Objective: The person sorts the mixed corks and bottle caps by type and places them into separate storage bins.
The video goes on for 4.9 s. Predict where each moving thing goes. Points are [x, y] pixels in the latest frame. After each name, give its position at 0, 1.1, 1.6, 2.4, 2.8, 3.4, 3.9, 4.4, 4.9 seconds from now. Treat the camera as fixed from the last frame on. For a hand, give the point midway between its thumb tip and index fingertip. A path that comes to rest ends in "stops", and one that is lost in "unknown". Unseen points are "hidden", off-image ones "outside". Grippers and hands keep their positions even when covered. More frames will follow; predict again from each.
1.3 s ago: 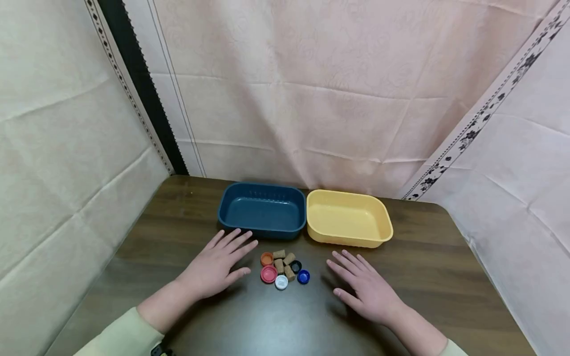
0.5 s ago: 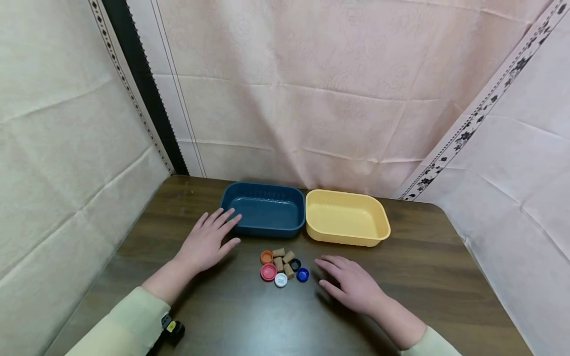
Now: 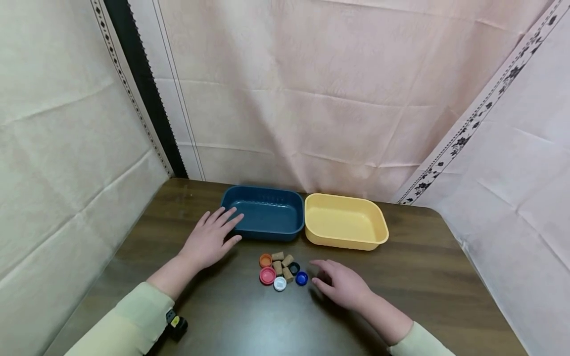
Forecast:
blue bottle cap: [302, 279] [301, 279] [301, 279] [304, 276] [304, 273] [307, 264] [303, 249] [299, 231] [288, 210]
right hand: [309, 271] [299, 275] [296, 278] [298, 278] [300, 274] [303, 264] [300, 251] [296, 234] [286, 213]

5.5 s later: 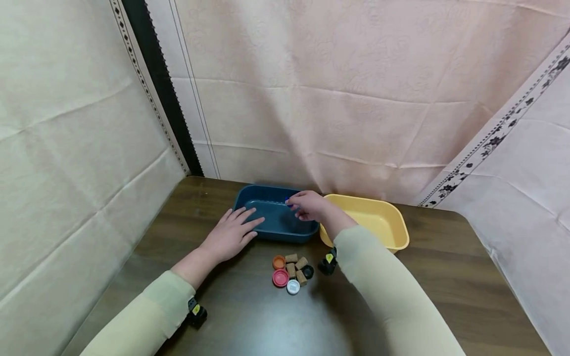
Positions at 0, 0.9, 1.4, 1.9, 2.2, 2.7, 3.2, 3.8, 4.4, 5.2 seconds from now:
blue bottle cap: [288, 202] [269, 208] stops
right hand: [285, 202] [268, 209] [266, 208] [267, 208] [270, 201] [274, 198] [284, 219] [314, 265] [314, 273] [305, 273]

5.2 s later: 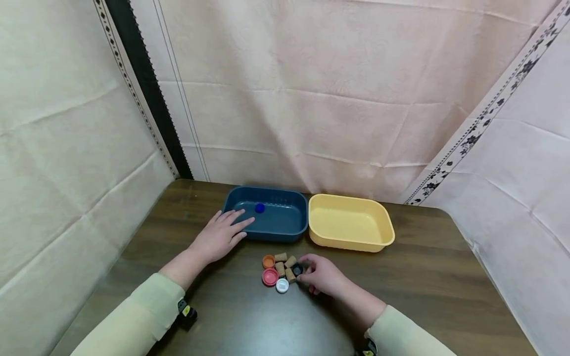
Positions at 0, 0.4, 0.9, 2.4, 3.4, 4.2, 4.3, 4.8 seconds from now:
black bottle cap: [297, 270] [297, 271] [298, 270] [302, 254] [287, 223] [274, 205] stops
right hand: [295, 271] [295, 272] [294, 272] [297, 256] [285, 226] [271, 205] stops

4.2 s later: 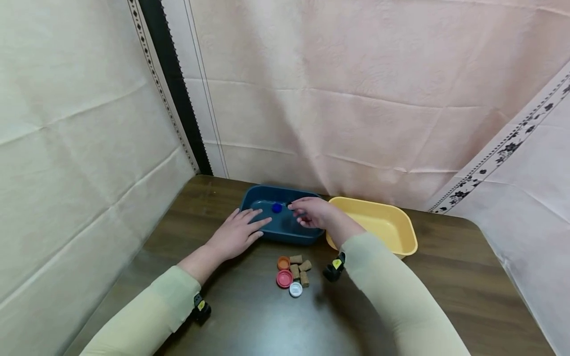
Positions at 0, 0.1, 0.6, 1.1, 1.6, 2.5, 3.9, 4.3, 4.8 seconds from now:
right hand: [287, 206] [285, 207] [285, 208] [286, 210] [285, 210] [290, 200] [317, 262] [315, 264] [306, 265]

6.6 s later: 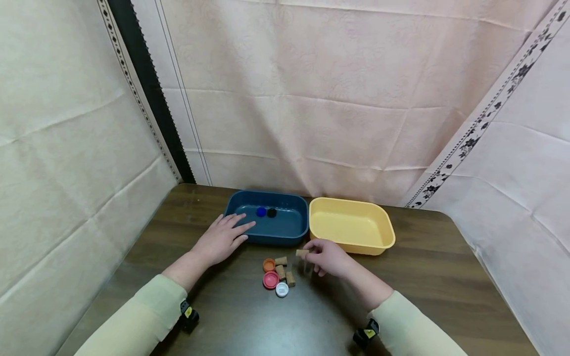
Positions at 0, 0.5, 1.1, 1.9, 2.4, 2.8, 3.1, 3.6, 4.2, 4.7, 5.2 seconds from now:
brown cork: [302, 253] [311, 239] [320, 220] [323, 207] [326, 213] stops
right hand: [300, 254] [309, 241] [321, 221] [321, 207] [324, 215] [324, 219] [325, 219] [326, 217] [330, 207] [323, 214] [315, 242]

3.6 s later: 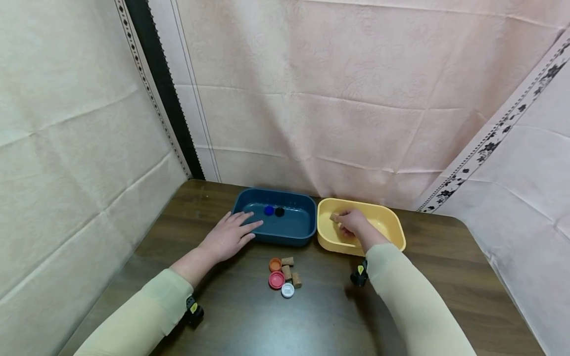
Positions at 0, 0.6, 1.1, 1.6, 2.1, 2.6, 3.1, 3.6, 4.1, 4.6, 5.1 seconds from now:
brown cork: [296, 280] [296, 280] [296, 280] [296, 280] [296, 280] [296, 280] [296, 280] [295, 278] [295, 278] [299, 270] [306, 256]
right hand: [334, 219] [338, 208] [332, 216] [322, 244] [313, 254] [300, 266] [291, 274] [290, 278] [290, 278] [295, 270] [302, 255]

